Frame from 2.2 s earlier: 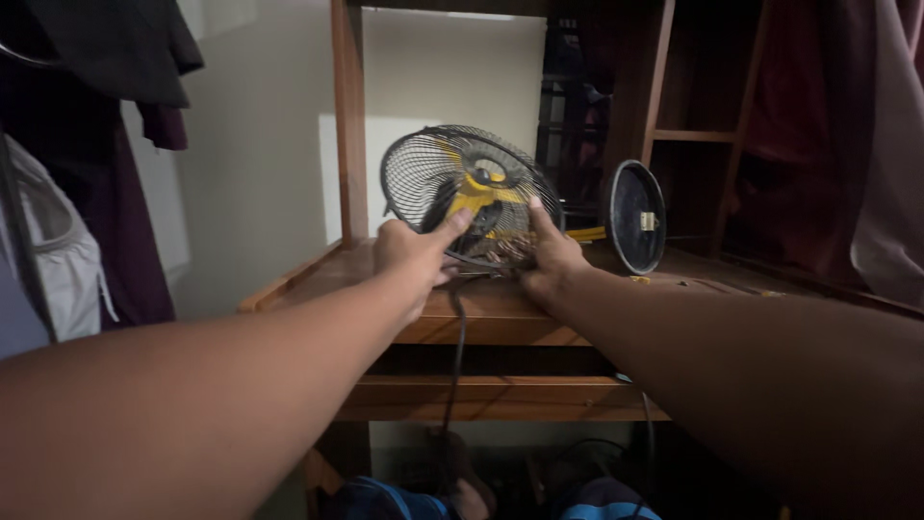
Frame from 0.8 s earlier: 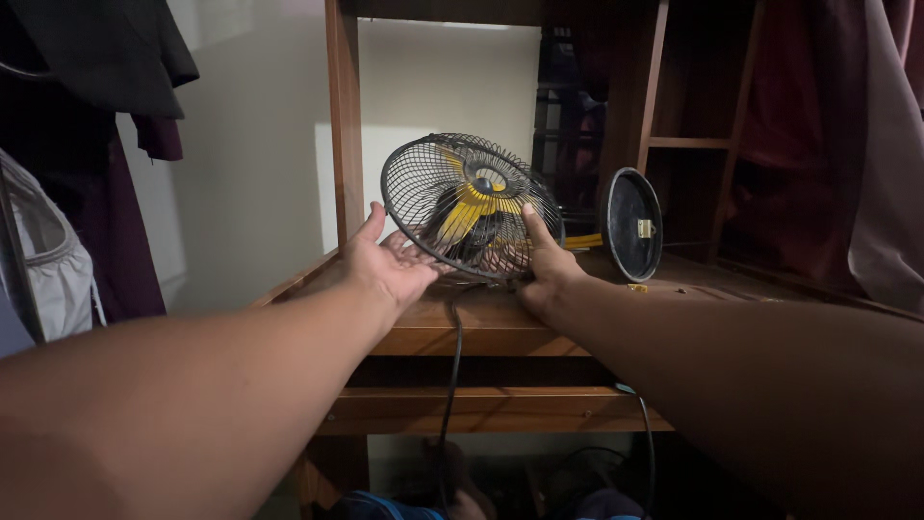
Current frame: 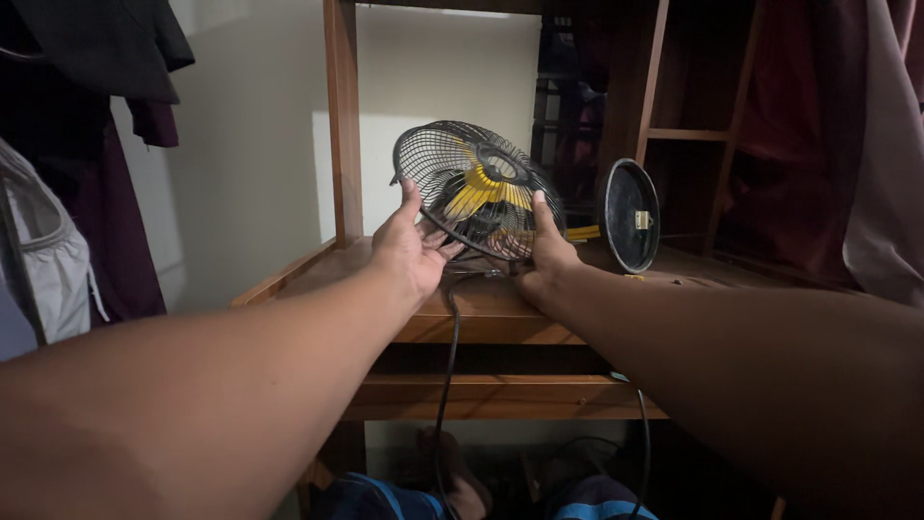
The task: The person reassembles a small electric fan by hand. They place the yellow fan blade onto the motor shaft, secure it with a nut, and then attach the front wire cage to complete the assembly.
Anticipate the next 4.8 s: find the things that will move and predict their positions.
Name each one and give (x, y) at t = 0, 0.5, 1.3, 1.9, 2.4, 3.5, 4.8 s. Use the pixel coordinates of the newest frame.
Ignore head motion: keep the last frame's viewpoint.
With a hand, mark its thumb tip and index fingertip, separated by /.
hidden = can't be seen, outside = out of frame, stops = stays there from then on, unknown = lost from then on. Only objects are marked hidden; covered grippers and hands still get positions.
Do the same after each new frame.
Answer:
black and yellow electric fan: (482, 194) (481, 191) (485, 187) (480, 190) (477, 189) (446, 200) (436, 197)
left hand: (405, 179)/(433, 199) (391, 171)/(410, 189) (395, 170)/(417, 178) (388, 178)/(430, 196) (408, 175)/(435, 196) (405, 185)/(389, 217) (377, 178)/(378, 215)
right hand: (539, 194)/(518, 216) (542, 192)/(524, 219) (545, 193)/(525, 223) (539, 191)/(520, 221) (534, 189)/(517, 223) (514, 190)/(554, 194) (494, 204)/(497, 220)

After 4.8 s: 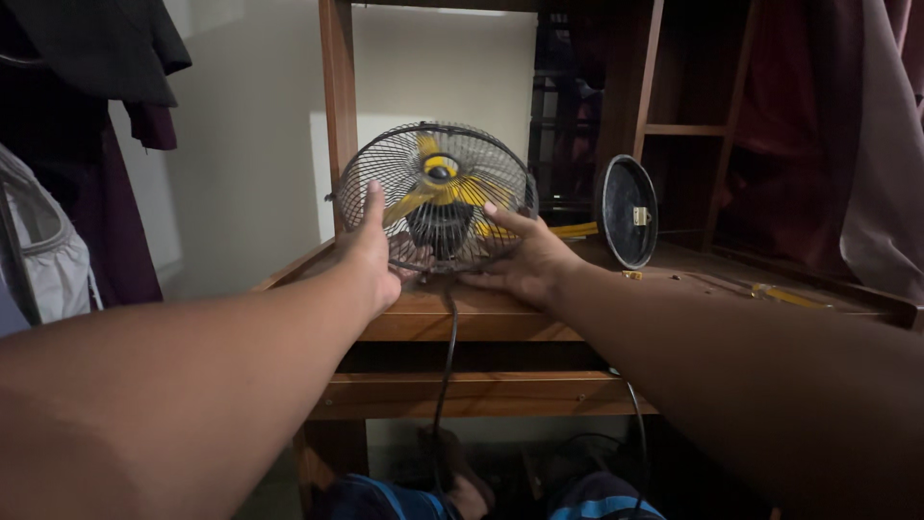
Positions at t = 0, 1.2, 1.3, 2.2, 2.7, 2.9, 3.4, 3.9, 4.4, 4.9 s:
black and yellow electric fan: (439, 198) (450, 206) (454, 205) (450, 205) (448, 200) (448, 198) (443, 206) (442, 206) (438, 207) (415, 183)
left hand: (379, 180)/(381, 217) (370, 162)/(401, 213) (371, 162)/(394, 213) (383, 169)/(378, 213) (389, 172)/(383, 203) (408, 166)/(394, 199) (402, 180)/(389, 208) (395, 176)/(403, 214) (394, 178)/(415, 201) (350, 176)/(374, 188)
right hand: (497, 205)/(500, 220) (527, 184)/(506, 203) (528, 182)/(509, 201) (539, 178)/(515, 206) (525, 185)/(500, 208) (529, 187)/(515, 219) (554, 209)/(577, 213) (580, 235)/(607, 230) (576, 221)/(591, 214) (579, 200)/(595, 208)

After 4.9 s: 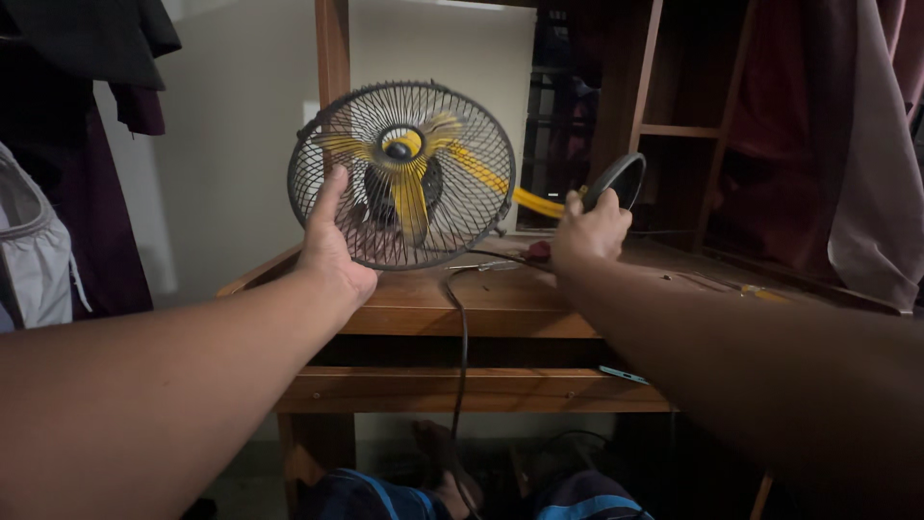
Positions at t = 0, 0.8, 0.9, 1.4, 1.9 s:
black and yellow electric fan: (406, 176) (433, 159) (436, 161) (435, 165) (428, 163)
left hand: (339, 166)/(364, 180) (345, 163)/(376, 172) stops
right hand: (571, 197)/(587, 206) (546, 207)/(543, 199) (551, 209)/(545, 205) (531, 230)/(514, 242) (534, 237)/(517, 243)

